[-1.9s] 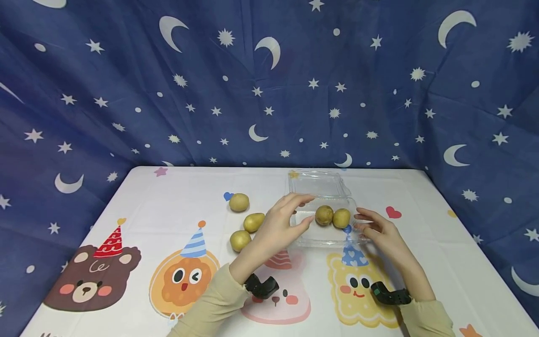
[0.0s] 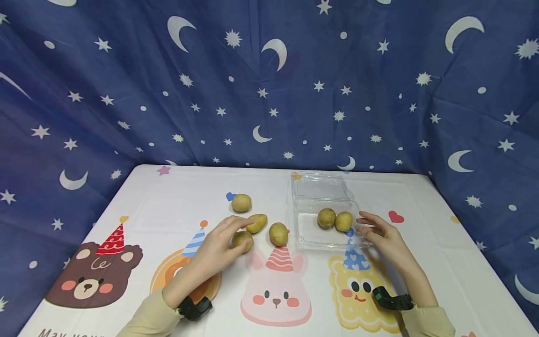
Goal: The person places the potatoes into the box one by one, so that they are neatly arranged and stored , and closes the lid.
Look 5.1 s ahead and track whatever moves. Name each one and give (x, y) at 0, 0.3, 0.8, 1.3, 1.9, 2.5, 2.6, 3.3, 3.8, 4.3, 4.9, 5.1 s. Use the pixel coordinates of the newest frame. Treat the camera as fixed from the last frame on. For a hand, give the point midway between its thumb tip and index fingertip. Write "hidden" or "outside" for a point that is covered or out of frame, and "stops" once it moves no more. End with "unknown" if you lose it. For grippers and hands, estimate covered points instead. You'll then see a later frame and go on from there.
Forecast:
round yellow potato: (243, 242) (243, 242) (243, 242) (243, 242) (243, 241) (243, 242) (243, 243) (243, 244) (247, 244) (257, 240) (269, 236) (274, 235)
left hand: (251, 232) (248, 231) (247, 236) (246, 241) (245, 241) (245, 242) (245, 242) (246, 243) (251, 244) (260, 239) (272, 236) (276, 234)

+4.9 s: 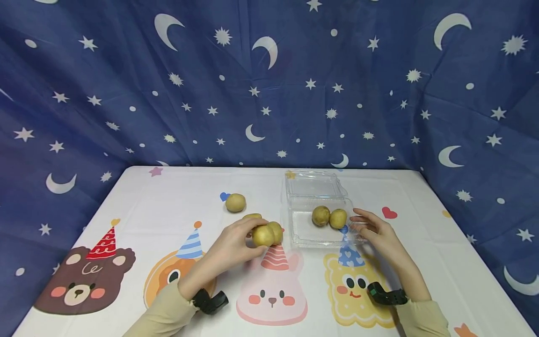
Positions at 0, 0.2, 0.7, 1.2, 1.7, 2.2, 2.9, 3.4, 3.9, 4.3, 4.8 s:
round yellow potato: (263, 236) (267, 235) (277, 228) (290, 223) (297, 219) (300, 216) (304, 211) (304, 215) stops
left hand: (266, 236) (270, 234) (280, 228) (292, 223) (300, 219) (303, 214) (306, 211) (307, 214) (308, 214) (306, 211) (304, 210)

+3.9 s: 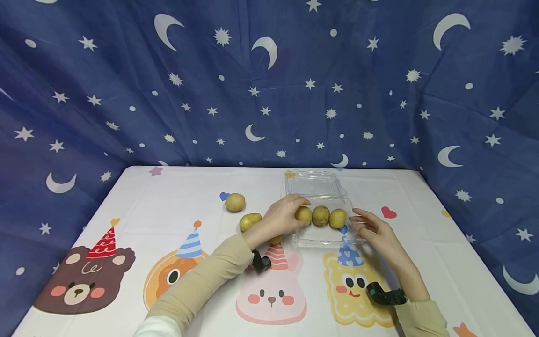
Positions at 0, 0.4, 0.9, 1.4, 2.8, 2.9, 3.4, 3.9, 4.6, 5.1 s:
left hand: (308, 214) (306, 211) (304, 210) (303, 210) (274, 206) (269, 203) (254, 195) (239, 189) (232, 190) (232, 196)

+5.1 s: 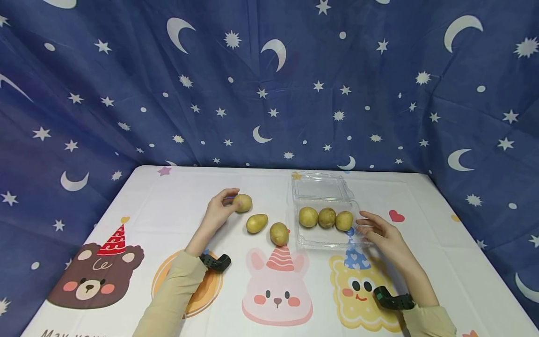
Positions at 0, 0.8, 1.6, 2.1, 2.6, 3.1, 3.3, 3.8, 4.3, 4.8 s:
pale oval potato: (243, 203) (242, 203) (243, 204) (243, 204) (242, 202) (242, 199) (243, 197) (246, 195) (250, 194) (256, 197)
left hand: (239, 197) (242, 200) (242, 201) (243, 202) (241, 201) (241, 197) (242, 195) (245, 193) (250, 192) (257, 195)

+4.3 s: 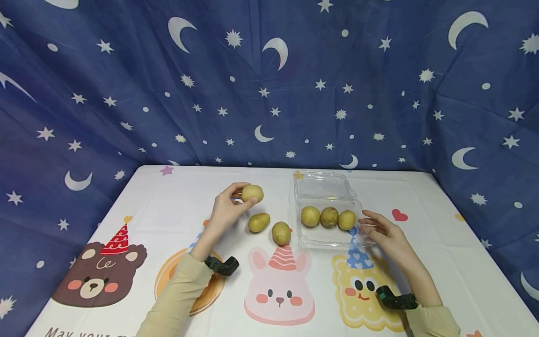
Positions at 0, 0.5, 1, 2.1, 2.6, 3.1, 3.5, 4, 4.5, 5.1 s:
pale oval potato: (252, 194) (258, 196) (268, 201) (299, 208) (314, 211) (326, 217) (334, 220) (342, 225) (347, 230) (349, 235)
left hand: (252, 192) (259, 194) (269, 200) (300, 206) (315, 209) (327, 215) (336, 220) (343, 225) (348, 229) (347, 232)

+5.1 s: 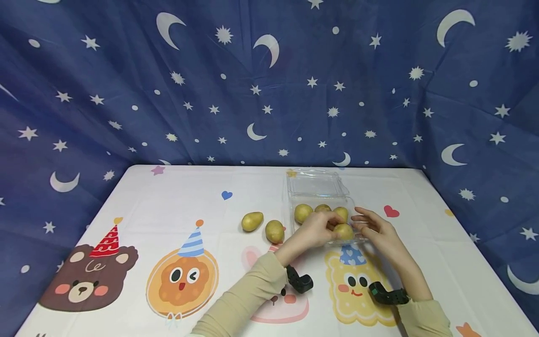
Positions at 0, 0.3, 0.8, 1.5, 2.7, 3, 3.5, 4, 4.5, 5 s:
left hand: (340, 230) (336, 228) (334, 227) (339, 218) (325, 211) (311, 211) (286, 210) (268, 210) (257, 211) (255, 214)

